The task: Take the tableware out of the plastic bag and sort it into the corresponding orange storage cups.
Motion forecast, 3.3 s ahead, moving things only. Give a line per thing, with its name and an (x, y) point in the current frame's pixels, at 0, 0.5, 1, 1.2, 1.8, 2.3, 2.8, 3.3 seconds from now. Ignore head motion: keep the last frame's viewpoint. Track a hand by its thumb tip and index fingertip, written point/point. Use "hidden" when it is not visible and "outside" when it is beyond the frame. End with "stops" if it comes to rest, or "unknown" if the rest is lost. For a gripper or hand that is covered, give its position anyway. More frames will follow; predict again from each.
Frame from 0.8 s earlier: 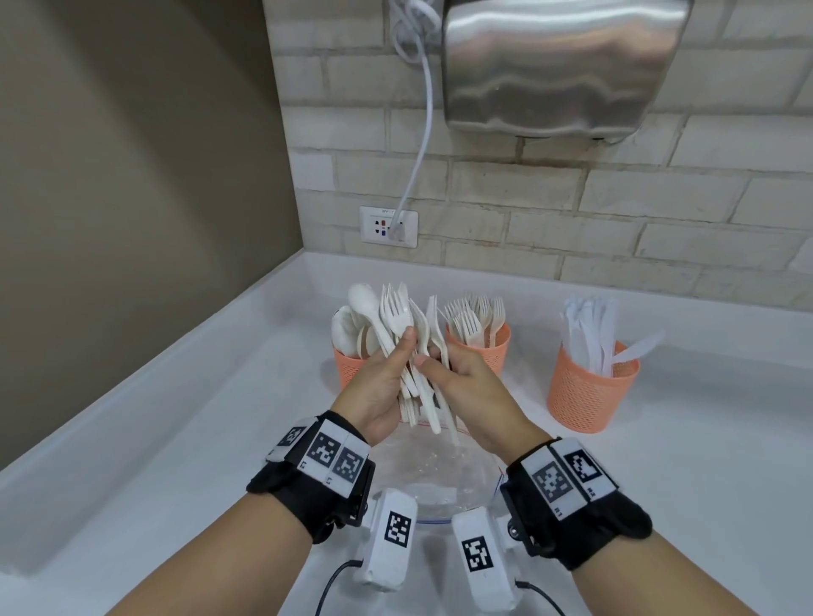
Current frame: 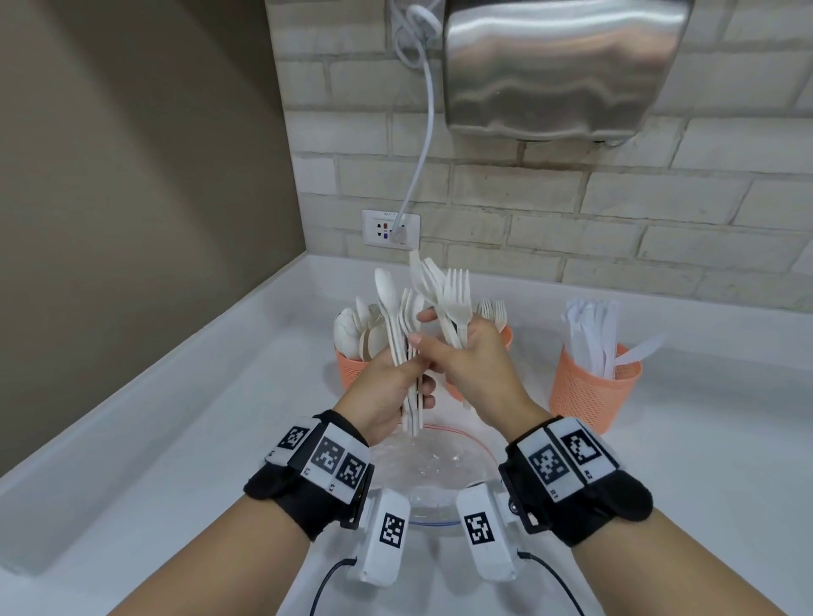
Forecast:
bunch of white plastic spoons: (399, 340) (410, 343) (409, 326) (414, 326) (380, 310) (392, 314) (414, 289) (420, 288)
bunch of white plastic forks: (448, 315) (443, 313) (484, 298) (465, 308) (517, 272) (500, 296) (483, 314) (483, 314)
left hand: (433, 350)/(448, 348) (437, 357)/(449, 356) (435, 337)/(452, 330) (439, 338)/(453, 334) (401, 320)/(417, 312) (411, 325)/(426, 319) (429, 328)/(428, 341) (390, 331)/(376, 294)
right hand: (413, 333)/(417, 319) (422, 326)/(425, 347) (453, 315)/(445, 335) (444, 305)/(430, 316) (480, 276)/(500, 262) (481, 284)/(483, 294) (380, 291)/(416, 238) (413, 264)/(435, 230)

